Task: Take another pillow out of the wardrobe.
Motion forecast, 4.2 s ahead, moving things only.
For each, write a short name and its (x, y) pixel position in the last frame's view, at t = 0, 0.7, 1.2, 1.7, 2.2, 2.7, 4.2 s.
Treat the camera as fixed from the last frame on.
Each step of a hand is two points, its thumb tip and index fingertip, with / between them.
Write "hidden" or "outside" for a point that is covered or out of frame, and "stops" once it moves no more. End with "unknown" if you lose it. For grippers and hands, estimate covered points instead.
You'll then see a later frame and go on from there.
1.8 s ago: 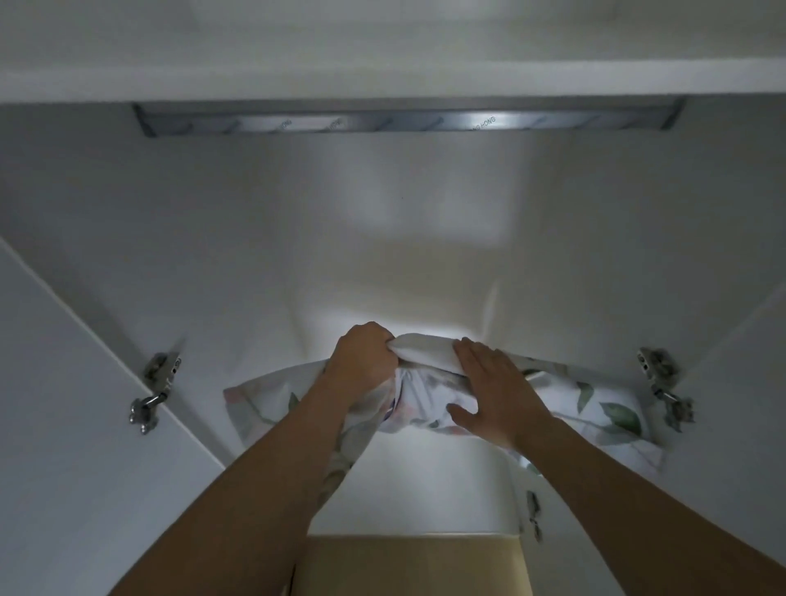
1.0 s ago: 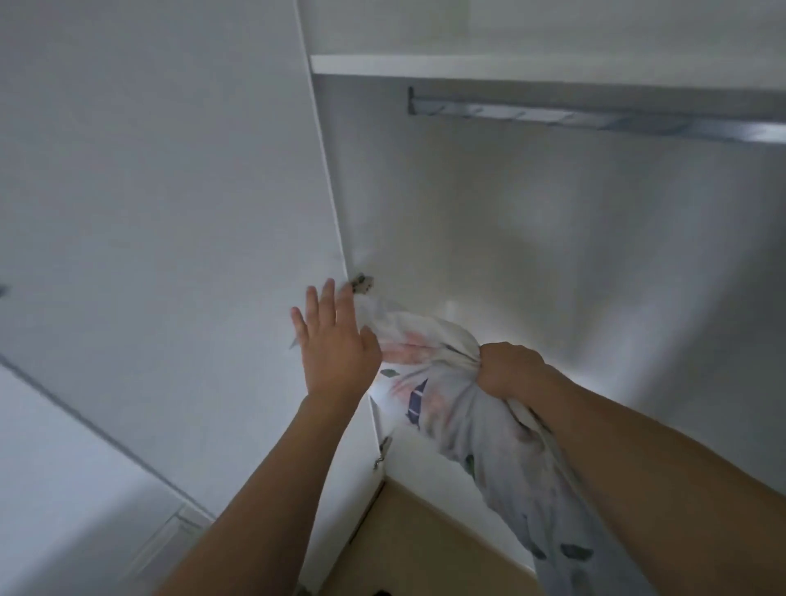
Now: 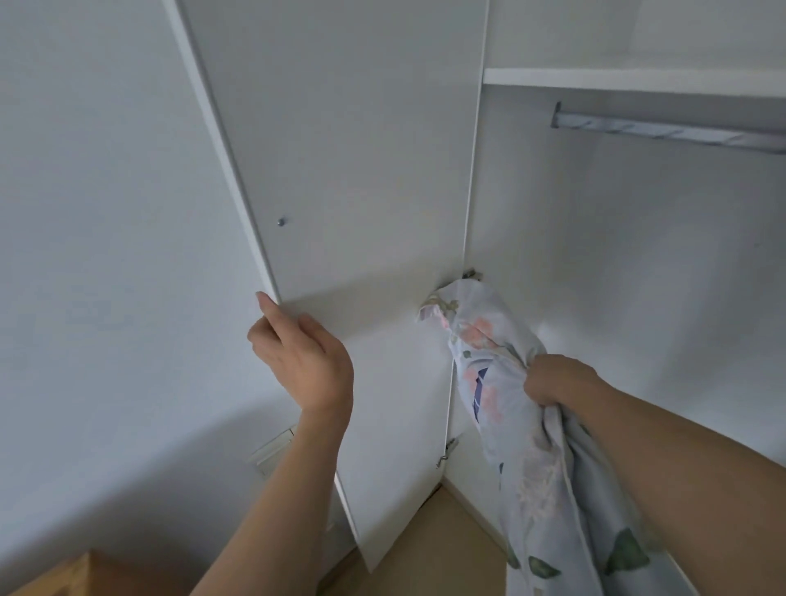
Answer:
floral pillow: (547, 467) (610, 508) (741, 575) (768, 568) (742, 562) outside hidden
white wardrobe door with black knob: (362, 240) (490, 257) (582, 215) (582, 184) (585, 180) (619, 227) hidden
left hand: (297, 326)/(257, 296) (529, 372)/(503, 313) (700, 350)/(683, 277) (728, 320)/(708, 253) (723, 320)/(709, 260) (756, 425)/outside unknown
right hand: (540, 383)/(541, 374) (612, 394)/(623, 386) (760, 444)/(766, 443) outside outside outside unknown

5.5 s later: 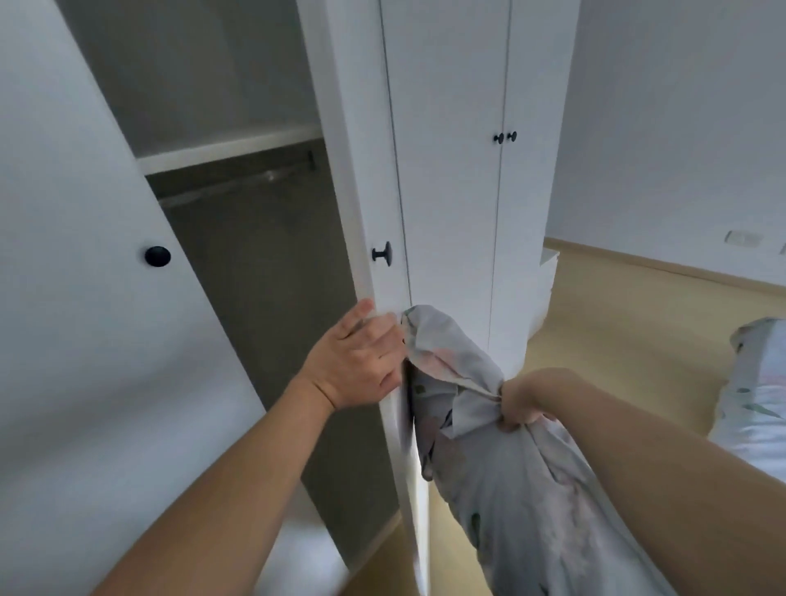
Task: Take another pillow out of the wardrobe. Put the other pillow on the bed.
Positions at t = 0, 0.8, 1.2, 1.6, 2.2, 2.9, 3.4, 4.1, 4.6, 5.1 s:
floral pillow: (522, 492) (419, 462) (442, 458) (525, 432) (714, 361) (700, 255) (739, 224) (729, 183) (748, 175) (769, 157)
white wardrobe door with black knob: (375, 252) (306, 248) (298, 246) (295, 216) (295, 216) hidden hidden hidden hidden hidden
left hand: (397, 351)/(391, 345) (277, 336)/(248, 278) (305, 328)/(275, 279) (455, 369)/(480, 300) (642, 275)/(634, 279) (678, 197)/(672, 199) (720, 177)/(716, 182) (717, 149)/(713, 151) (740, 144)/(737, 146) (764, 130)/(760, 130)
right hand: (502, 416)/(521, 411) (390, 411)/(404, 396) (418, 398)/(435, 390) (506, 369)/(517, 371) (721, 303)/(727, 311) (743, 219)/(737, 227) (773, 196)/(773, 197) (759, 161)/(756, 163) (775, 155)/(775, 157) outside

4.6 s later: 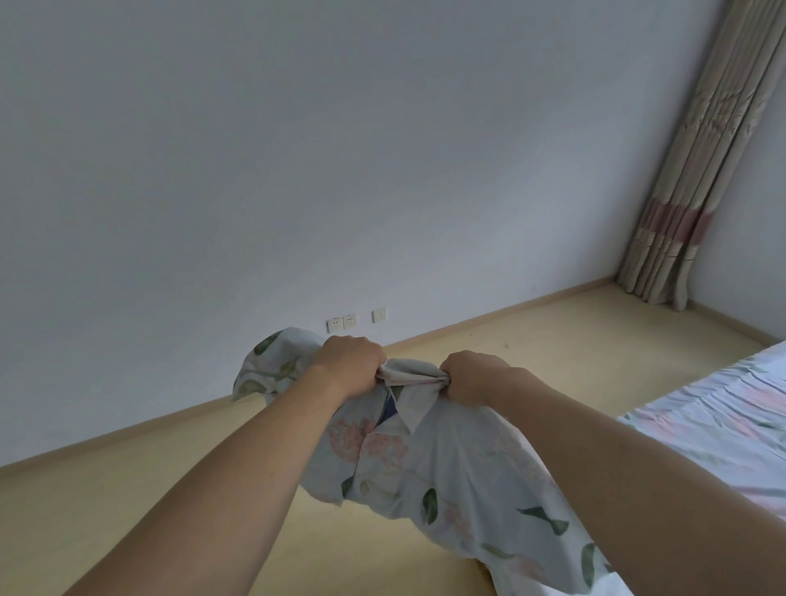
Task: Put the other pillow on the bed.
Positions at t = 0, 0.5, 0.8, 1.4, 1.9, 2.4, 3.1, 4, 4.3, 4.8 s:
floral pillow: (445, 461) (395, 338) (378, 293) (424, 255) (455, 233) (485, 217) (559, 200) (646, 192) (685, 186) (724, 184)
left hand: (365, 366)/(365, 375) (348, 278)/(345, 282) (349, 241)/(346, 245) (413, 212)/(409, 215) (457, 197)/(452, 201) (494, 187)/(489, 188) (565, 172)/(564, 176) (653, 167)/(650, 169) (690, 159)/(689, 162) (730, 159)/(726, 161)
right hand: (448, 385)/(450, 389) (406, 292)/(407, 297) (396, 258)/(395, 262) (442, 230)/(441, 232) (476, 212)/(475, 215) (508, 199)/(505, 201) (582, 182)/(578, 183) (672, 174)/(671, 178) (711, 171)/(709, 175) (752, 170)/(750, 173)

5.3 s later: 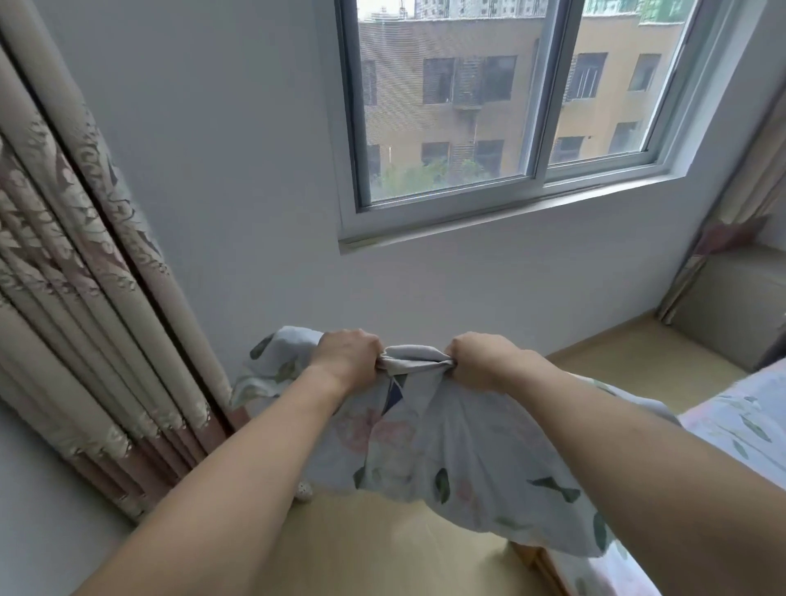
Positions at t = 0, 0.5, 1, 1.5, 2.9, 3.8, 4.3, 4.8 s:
floral pillow: (451, 440) (461, 334) (502, 295) (543, 275) (679, 224) (783, 216) outside outside
left hand: (371, 358)/(370, 365) (414, 284)/(410, 286) (477, 248)/(475, 250) (540, 228)/(537, 231) (675, 192)/(674, 194) (778, 187)/(775, 188) outside outside
right hand: (457, 368)/(460, 374) (473, 293)/(471, 296) (529, 263)/(522, 268) (582, 249)/(575, 249) (718, 207)/(712, 207) outside outside outside

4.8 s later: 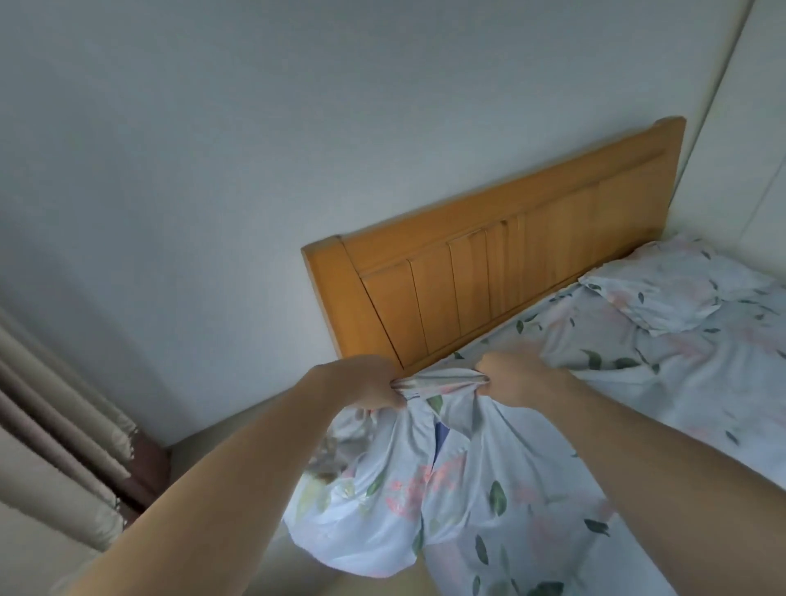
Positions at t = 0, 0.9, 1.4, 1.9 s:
floral pillow: (473, 473) (479, 323) (466, 374) (478, 399)
left hand: (398, 400)/(378, 402) (446, 305)/(444, 312) (481, 414)/(482, 412) (505, 463)/(502, 455)
right hand: (475, 384)/(490, 387) (498, 303)/(487, 307) (522, 409)/(510, 388) (540, 443)/(529, 420)

